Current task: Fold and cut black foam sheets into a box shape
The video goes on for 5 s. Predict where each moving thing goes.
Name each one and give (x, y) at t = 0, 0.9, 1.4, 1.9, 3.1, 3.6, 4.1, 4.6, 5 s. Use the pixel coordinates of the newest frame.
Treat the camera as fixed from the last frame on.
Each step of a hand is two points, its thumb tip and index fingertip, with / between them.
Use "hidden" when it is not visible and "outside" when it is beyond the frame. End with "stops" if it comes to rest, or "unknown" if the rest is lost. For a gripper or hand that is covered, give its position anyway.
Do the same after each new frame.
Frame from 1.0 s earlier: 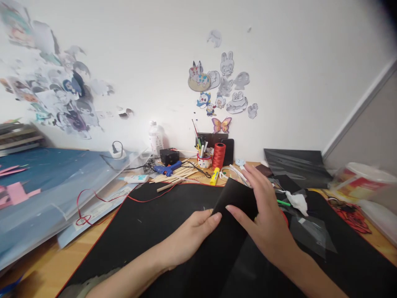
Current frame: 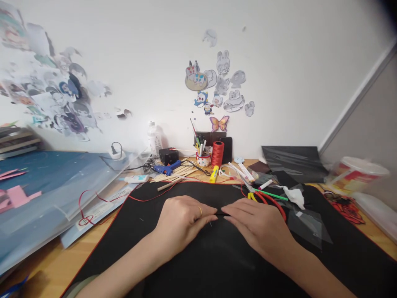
black creased foam sheet: (220, 217) (216, 240) (208, 235) (221, 239) (226, 203) (236, 195) (229, 182) (232, 179) (238, 186)
left hand: (218, 219)/(221, 214) (213, 243)/(214, 217) (211, 242)/(213, 217) (205, 240)/(211, 218) unknown
right hand: (229, 215)/(221, 211) (229, 270)/(225, 226) (199, 270)/(206, 216) (239, 244)/(232, 219) (251, 199)/(242, 199) (255, 166)/(239, 151) (245, 152)/(239, 148) (275, 145)/(264, 161) (283, 135)/(281, 156)

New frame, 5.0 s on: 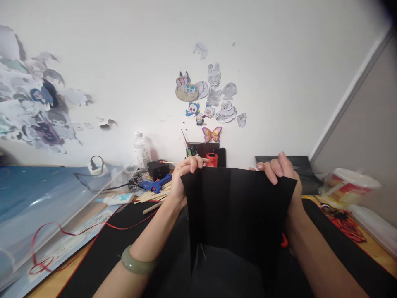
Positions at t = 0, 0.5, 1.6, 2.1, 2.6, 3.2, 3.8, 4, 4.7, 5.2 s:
black creased foam sheet: (236, 217) (234, 226) (265, 243) (257, 231) (253, 228) (236, 202) (240, 202) (237, 202) (239, 205) (242, 209)
left hand: (199, 169)/(193, 174) (229, 202)/(230, 198) (277, 235)/(273, 227) (240, 248)/(232, 154) unknown
right hand: (281, 153)/(281, 177) (265, 162)/(258, 177) (300, 193)/(279, 202) (332, 183)/(301, 180) (287, 241)/(263, 168) (250, 211)/(257, 161) (253, 219)/(261, 197) (255, 204)/(258, 190) (259, 197)/(253, 183) (265, 199)/(259, 192)

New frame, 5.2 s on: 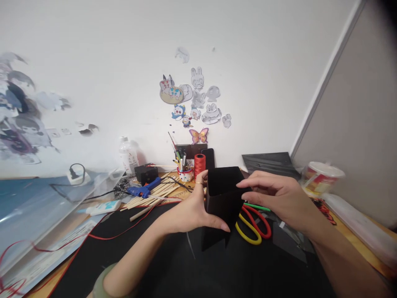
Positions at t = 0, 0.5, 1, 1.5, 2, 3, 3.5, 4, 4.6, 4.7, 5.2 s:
black creased foam sheet: (223, 205) (223, 207) (208, 242) (208, 245) (216, 236) (234, 166) (236, 166) (237, 166) (240, 167) (240, 167) (243, 173)
left hand: (232, 228)/(214, 169) (230, 213)/(212, 167) (213, 179)/(225, 183) (209, 179)/(223, 192) (204, 174)/(214, 184) (194, 167)/(186, 146) (197, 171)/(195, 162) (194, 170)/(192, 163) (195, 171)/(193, 165) (196, 171)/(194, 167) (202, 183)/(196, 170)
right hand: (242, 194)/(237, 188) (245, 193)/(249, 197) (244, 183)/(249, 191) (238, 187)/(245, 191) (245, 188)/(246, 186) (280, 156)/(287, 153) (283, 155)/(289, 152) (288, 155)/(291, 153) (290, 155)/(293, 155) (290, 156)/(294, 155) (278, 162)/(282, 162)

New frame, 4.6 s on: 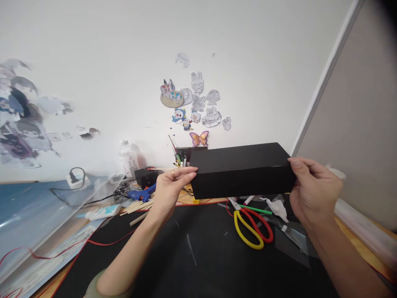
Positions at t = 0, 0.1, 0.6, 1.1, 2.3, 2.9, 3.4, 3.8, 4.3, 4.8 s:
black creased foam sheet: (241, 171) (241, 171) (243, 177) (248, 211) (222, 223) (215, 222) (213, 225) (213, 223) (216, 223) (216, 221)
left hand: (196, 175)/(194, 169) (197, 175)/(195, 170) (203, 187)/(197, 174) (263, 266)/(223, 183) (229, 238)/(195, 185) (224, 247)/(196, 178) (221, 249)/(202, 182) (215, 249)/(202, 181) (216, 253)/(201, 181) (217, 252)/(196, 180)
right hand: (290, 159)/(294, 158) (291, 159)/(294, 158) (279, 166)/(283, 165) (246, 217)/(250, 223) (233, 244)/(245, 191) (221, 202)/(219, 207) (223, 202)/(221, 206) (224, 200)/(223, 206) (226, 199)/(224, 205) (228, 198)/(226, 205)

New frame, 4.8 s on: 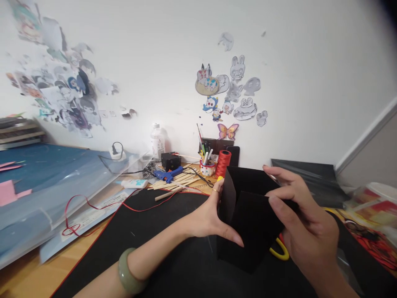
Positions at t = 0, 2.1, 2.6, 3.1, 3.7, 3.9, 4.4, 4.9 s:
black creased foam sheet: (248, 217) (271, 236) (257, 214) (247, 199) (233, 204) stops
right hand: (269, 196)/(267, 203) (306, 264)/(297, 169) unknown

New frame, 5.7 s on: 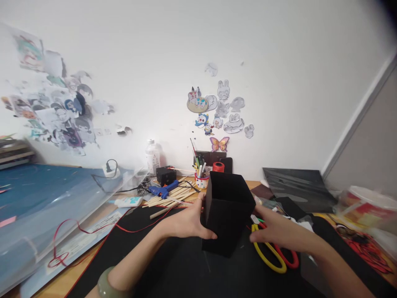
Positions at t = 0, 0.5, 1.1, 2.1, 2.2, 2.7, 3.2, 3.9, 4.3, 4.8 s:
black creased foam sheet: (227, 211) (223, 193) (241, 187) (253, 178) (256, 176) (259, 182) (259, 186) (210, 207) (216, 264) outside
left hand: (216, 239)/(214, 196) (207, 217)/(204, 182) (213, 216)/(202, 165) (197, 182)/(193, 175) (197, 183)/(193, 176) (202, 190)/(202, 181) (198, 188)/(202, 184) (178, 174)/(176, 177) (166, 215)/(160, 220) outside
right hand: (250, 231)/(238, 199) (251, 222)/(243, 198) (286, 192)/(285, 193) unknown

